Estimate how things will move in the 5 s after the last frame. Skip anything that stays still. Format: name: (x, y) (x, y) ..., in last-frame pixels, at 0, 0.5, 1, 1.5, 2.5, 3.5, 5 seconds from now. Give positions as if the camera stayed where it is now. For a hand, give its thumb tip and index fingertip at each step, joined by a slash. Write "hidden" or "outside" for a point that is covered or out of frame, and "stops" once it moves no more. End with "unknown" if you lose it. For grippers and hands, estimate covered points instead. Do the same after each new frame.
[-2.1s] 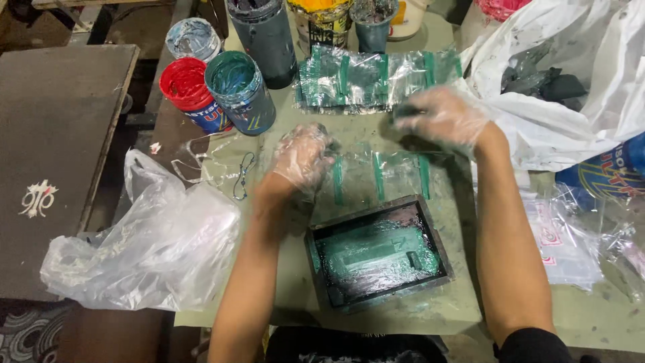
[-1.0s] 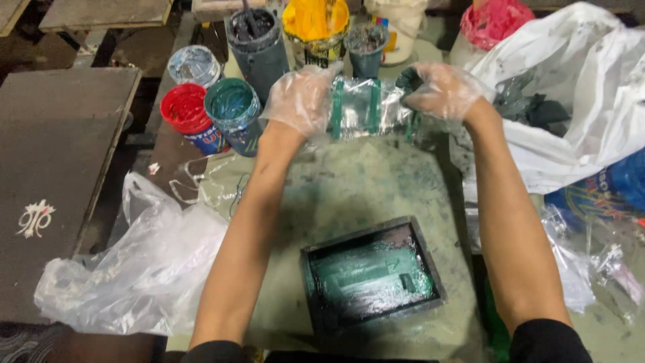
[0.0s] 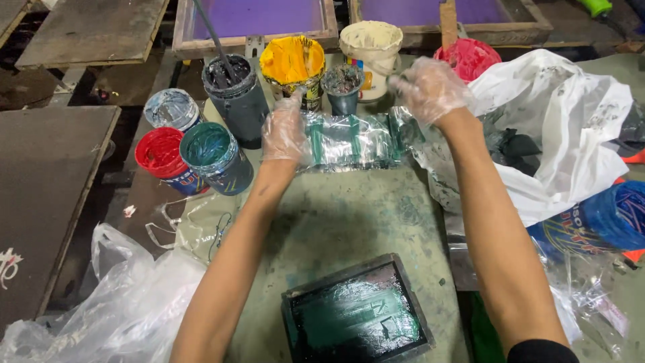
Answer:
plain clear plastic sheet: hidden hidden hidden hidden (513, 280) (481, 240) (357, 174)
left hand: (288, 124)/(297, 90) (393, 167)/(382, 137) (389, 171)/(389, 166) (389, 160)/(390, 167) (447, 215)/(450, 219) (488, 226)/(472, 215) (309, 150)/(304, 146)
right hand: (390, 83)/(402, 86) (405, 100)/(387, 74) (392, 104)/(378, 89) (412, 107)/(410, 97) (501, 95)/(480, 116) (546, 200)/(535, 213) (408, 154)/(413, 160)

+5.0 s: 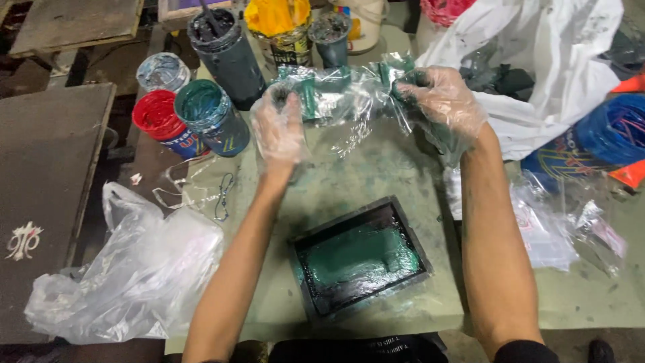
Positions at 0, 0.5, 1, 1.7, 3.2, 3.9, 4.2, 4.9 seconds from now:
plain clear plastic sheet: (353, 123) (397, 133) (374, 179) (346, 179) (338, 177) (334, 177) (334, 176) (338, 181)
left hand: (301, 92)/(296, 91) (378, 149)/(347, 74) (326, 171)/(338, 111) (295, 172)/(298, 141) (272, 163)/(275, 147) (263, 164)/(268, 157) (259, 167)/(262, 167) (275, 168)/(263, 169)
right hand: (400, 92)/(406, 99) (397, 101)/(397, 104) (417, 110)/(408, 108) (404, 143)/(403, 142) (401, 153)/(405, 130) (390, 138)/(391, 131) (400, 157)/(391, 132) (395, 153)/(392, 139)

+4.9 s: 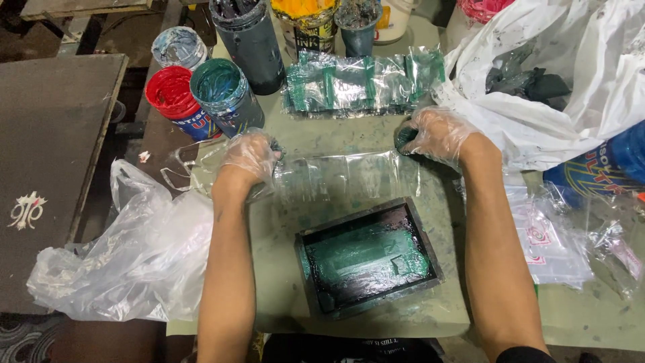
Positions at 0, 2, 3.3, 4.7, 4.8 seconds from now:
small black screen-printing frame with green ink: (367, 256) (367, 256) (392, 127) (396, 85) (396, 82)
plain clear plastic sheet: (348, 175) (378, 174) stops
small ink-covered squeegee: (326, 300) hidden hidden (378, 117) (378, 116)
left hand: (283, 157)/(270, 157) (352, 81)/(354, 85) (302, 60)/(313, 39) (368, 85)/(355, 89) (375, 94)/(365, 93)
right hand: (409, 151)/(406, 135) (364, 142)/(359, 148) (433, 96)/(446, 107) (385, 123)/(379, 106) (385, 125)/(377, 107)

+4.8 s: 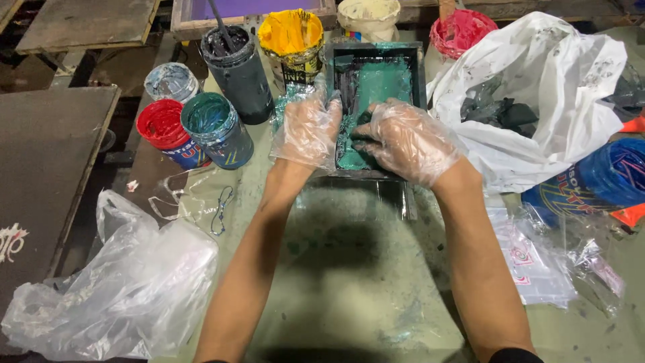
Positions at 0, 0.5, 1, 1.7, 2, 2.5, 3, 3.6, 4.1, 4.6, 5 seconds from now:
small black screen-printing frame with green ink: (376, 111) (374, 110) (380, 161) (384, 76) (340, 74) (375, 115) (378, 119) (378, 136) (391, 124) (402, 170) (385, 192)
left hand: (356, 122)/(347, 121) (338, 140)/(371, 125) (352, 128)/(364, 102) (288, 63)/(289, 67) (301, 74)/(248, 65) (344, 89)/(316, 49) (343, 93)/(322, 54) (351, 110)/(349, 96) (330, 94)/(349, 82) (371, 139)/(359, 154) (350, 172)/(340, 179)
right hand: (366, 151)/(358, 134) (367, 154)/(361, 131) (412, 118)/(414, 100) (432, 71)/(445, 64) (398, 81)/(406, 71) (416, 73)/(424, 60) (410, 78)/(416, 62) (404, 100)/(408, 71) (457, 63)/(456, 73) (432, 121)/(439, 116) (405, 141)/(409, 137)

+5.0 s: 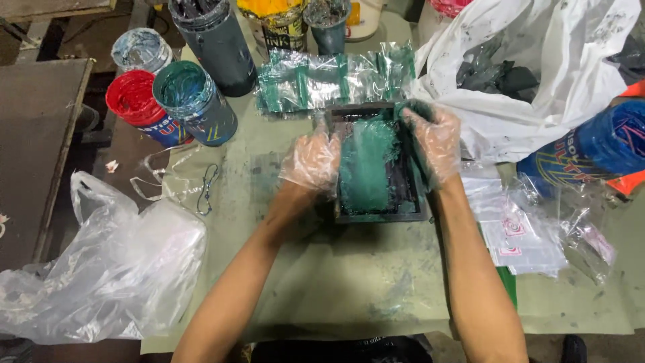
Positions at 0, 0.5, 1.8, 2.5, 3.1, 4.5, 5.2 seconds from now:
left hand: (339, 143)/(329, 151) (336, 147)/(326, 142) (341, 142)/(327, 168) (331, 136)/(312, 145) (332, 139)/(315, 148) (357, 121)/(352, 99) (351, 129)/(349, 111)
right hand: (396, 107)/(401, 103) (394, 103)/(397, 103) (385, 115)/(389, 112) (388, 118)/(392, 113) (390, 123)/(394, 116) (374, 161)/(374, 144) (370, 151)/(371, 136)

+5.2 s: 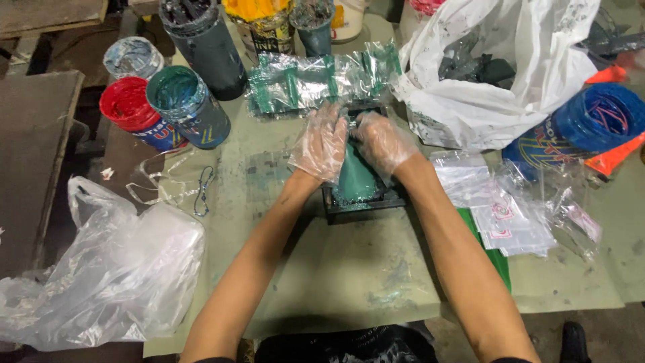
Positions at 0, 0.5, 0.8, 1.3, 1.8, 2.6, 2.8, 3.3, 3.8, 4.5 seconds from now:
small ink-covered squeegee: (356, 129) (355, 133) (358, 178) (354, 123) (356, 138) (358, 149) (356, 126) (355, 143) (370, 163) (392, 194)
left hand: (343, 123)/(340, 106) (344, 117)/(337, 98) (338, 121)/(335, 109) (337, 120)/(332, 99) (340, 120)/(334, 96) (343, 115)/(337, 98) (343, 121)/(336, 105) (342, 123)/(338, 97) (361, 129)/(355, 104) (318, 110)/(313, 102)
right hand: (362, 145)/(362, 132) (356, 141)/(357, 137) (363, 185)/(355, 175) (356, 140)/(355, 122) (359, 150)/(356, 137) (365, 164)/(360, 150) (364, 134)/(361, 130) (359, 156)/(356, 151) (369, 151)/(364, 141) (372, 129)/(370, 117)

